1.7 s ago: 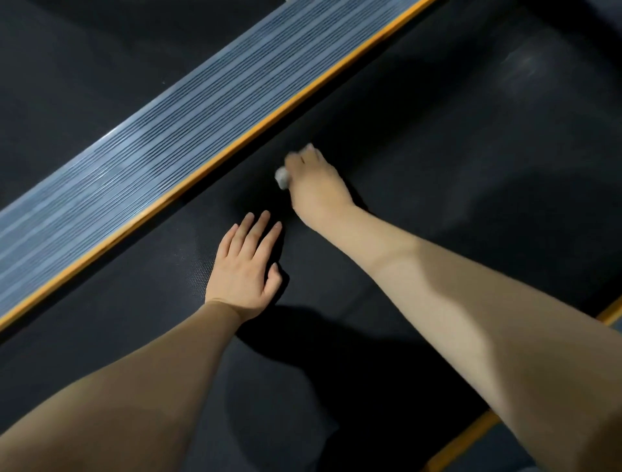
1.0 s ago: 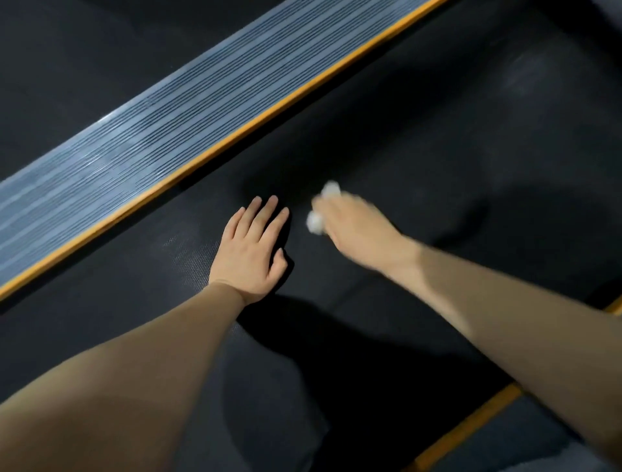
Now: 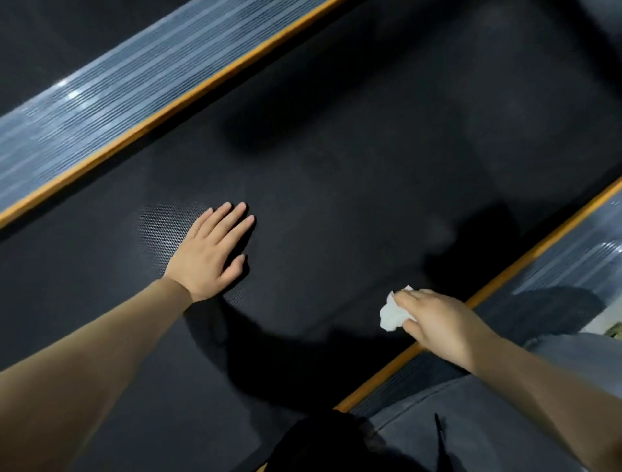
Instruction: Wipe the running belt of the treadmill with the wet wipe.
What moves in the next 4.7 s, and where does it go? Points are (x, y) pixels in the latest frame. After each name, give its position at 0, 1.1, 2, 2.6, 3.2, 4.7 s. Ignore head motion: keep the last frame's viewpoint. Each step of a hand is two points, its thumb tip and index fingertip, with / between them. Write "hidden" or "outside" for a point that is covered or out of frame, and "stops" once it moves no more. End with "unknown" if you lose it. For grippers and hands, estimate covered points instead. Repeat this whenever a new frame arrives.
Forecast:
crumpled white wet wipe: (395, 310) (255, 136) (246, 122) (336, 317) (305, 270) (301, 332)
left hand: (242, 255)/(247, 218) (236, 252)/(248, 216) (239, 249)/(248, 216) (240, 250)/(248, 215) (249, 327)/(221, 297) (241, 335)/(221, 302)
right hand: (406, 319)/(390, 296) (267, 132)/(262, 132) (254, 118)/(256, 111) (341, 313)/(345, 308) (312, 266)/(308, 266) (311, 317)/(310, 310)

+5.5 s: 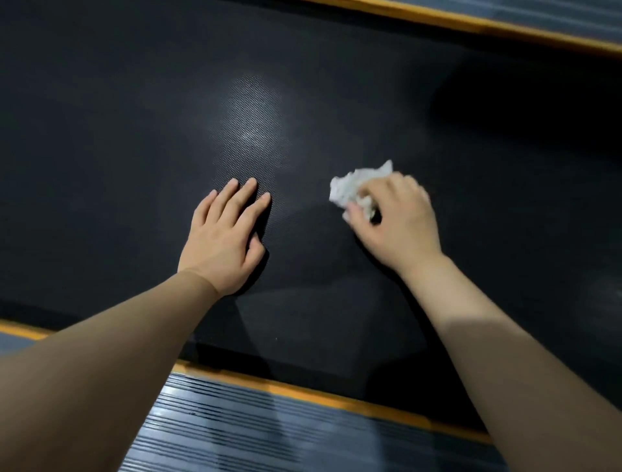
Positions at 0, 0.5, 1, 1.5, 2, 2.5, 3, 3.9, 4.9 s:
crumpled white wet wipe: (356, 187) (378, 92) (367, 63) (338, 93) (339, 59) (271, 344) (283, 168) (245, 247) (295, 51)
left hand: (252, 234)/(261, 195) (248, 233)/(260, 196) (247, 235)/(259, 198) (250, 237)/(263, 198) (251, 237)/(263, 200) (250, 237)/(262, 199) (183, 240)/(196, 192) (194, 158)/(203, 120) (195, 156)/(205, 119)
right hand: (360, 200)/(367, 199) (392, 97)/(395, 96) (380, 56)/(380, 53) (355, 87)/(353, 84) (359, 52)/(360, 51) (298, 346)/(279, 354) (298, 180)/(301, 172) (273, 249)/(264, 250) (312, 70)/(302, 63)

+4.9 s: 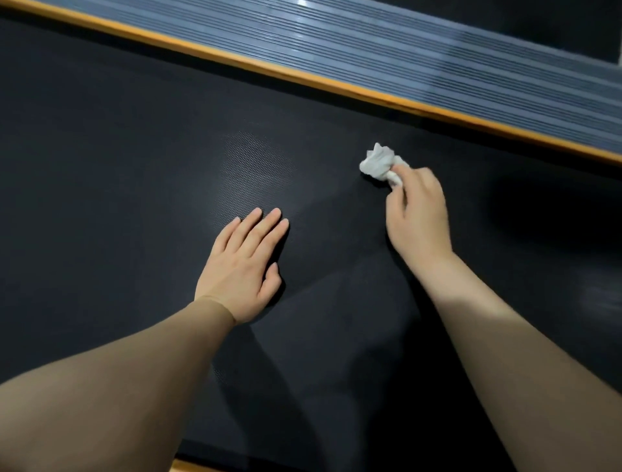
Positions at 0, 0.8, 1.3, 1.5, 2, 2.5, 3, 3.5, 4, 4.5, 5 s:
crumpled white wet wipe: (381, 164) (362, 143) (317, 207) (325, 191) (344, 155) (270, 369) (262, 341) (335, 181) (239, 289) (258, 400) (258, 247)
left hand: (272, 263)/(280, 220) (272, 263)/(280, 220) (272, 263)/(280, 220) (273, 261)/(281, 219) (268, 260)/(281, 218) (263, 261)/(281, 220) (265, 262)/(280, 220) (177, 275)/(178, 232) stops
right hand: (399, 187)/(386, 173) (369, 151)/(378, 149) (333, 208)/(317, 209) unknown

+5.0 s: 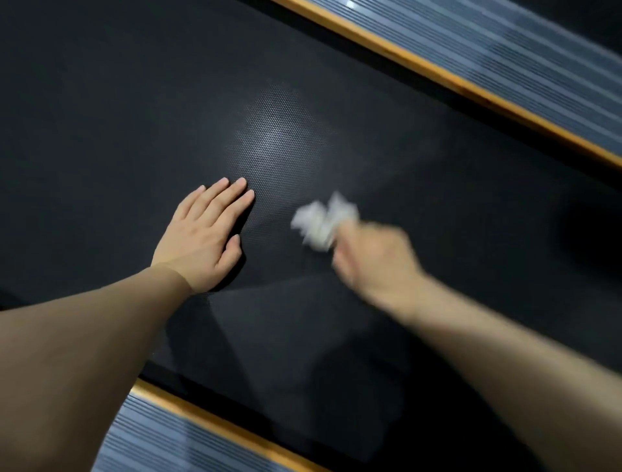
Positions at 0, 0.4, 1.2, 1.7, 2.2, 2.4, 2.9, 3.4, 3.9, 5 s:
crumpled white wet wipe: (323, 222) (300, 226) (387, 93) (353, 104) (274, 311) (386, 109) (211, 348) (194, 317) (162, 363) (263, 198)
left hand: (235, 233)/(247, 191) (234, 234)/(246, 191) (232, 234)/(247, 192) (231, 232)/(246, 192) (233, 233)/(246, 190) (233, 233)/(247, 193) (219, 242)/(244, 201) (78, 337)/(84, 293) (117, 329)/(133, 277) (138, 374)/(123, 333)
right hand: (347, 244)/(343, 229) (313, 222)/(308, 231) (396, 107)/(418, 93) (370, 112)/(381, 86) (311, 312)/(311, 311) (401, 122)/(416, 106) (237, 369)/(232, 369) (220, 331)/(218, 324) (179, 385)/(182, 385) (286, 205)/(291, 189)

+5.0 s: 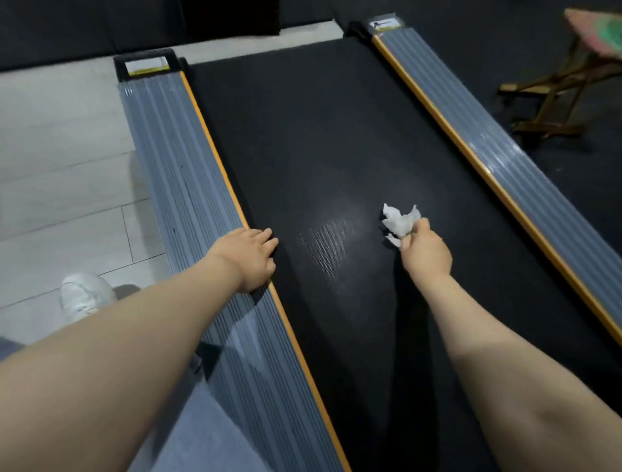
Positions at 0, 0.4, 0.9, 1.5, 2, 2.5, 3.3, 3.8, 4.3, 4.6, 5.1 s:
crumpled white wet wipe: (400, 223) (337, 258) (355, 242) (393, 214) (444, 180) (304, 229) (277, 233) (298, 221) (294, 226) (265, 233) (285, 218)
left hand: (277, 253)/(277, 230) (281, 257)/(283, 225) (326, 254)/(319, 235) (333, 233)/(332, 210) (330, 228)/(335, 209) (262, 220)/(271, 199) (246, 207)/(248, 186) (246, 207)/(248, 188) (248, 207)/(250, 192) (247, 207)/(251, 194) (266, 219)/(264, 200)
right hand: (414, 234)/(419, 230) (349, 271)/(350, 249) (375, 260)/(367, 251) (408, 232)/(405, 229) (443, 200)/(445, 194) (331, 237)/(320, 216) (294, 239)/(279, 243) (312, 219)/(312, 215) (293, 228)/(299, 220) (279, 250)/(276, 247) (288, 230)/(283, 222)

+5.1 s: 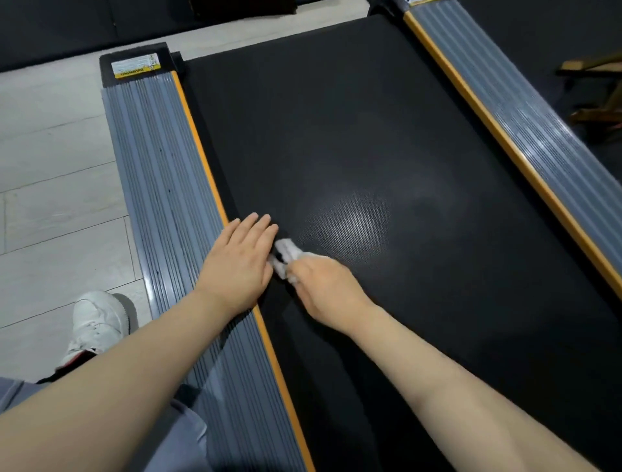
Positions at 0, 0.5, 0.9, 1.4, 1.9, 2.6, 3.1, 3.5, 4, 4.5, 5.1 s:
crumpled white wet wipe: (287, 258) (389, 211) (514, 184) (523, 199) (263, 231) (264, 216) (245, 206) (240, 204) (287, 182) (351, 161) (446, 155)
left hand: (265, 258)/(265, 230) (335, 238)/(332, 210) (331, 241)/(328, 213) (331, 243)/(330, 217) (238, 212)/(253, 191) (209, 201)/(199, 168) (210, 200)/(199, 167) (229, 208)/(225, 180) (221, 205)/(225, 182) (290, 208)/(272, 174) (269, 208)/(268, 184)
right hand: (291, 273)/(285, 263) (392, 230)/(382, 204) (519, 197)/(529, 190) (529, 213)/(536, 214) (275, 256)/(272, 250) (289, 220)/(288, 217) (268, 218)/(266, 214) (252, 234)/(246, 231) (296, 201)/(294, 200) (362, 182)/(358, 180) (453, 170)/(452, 167)

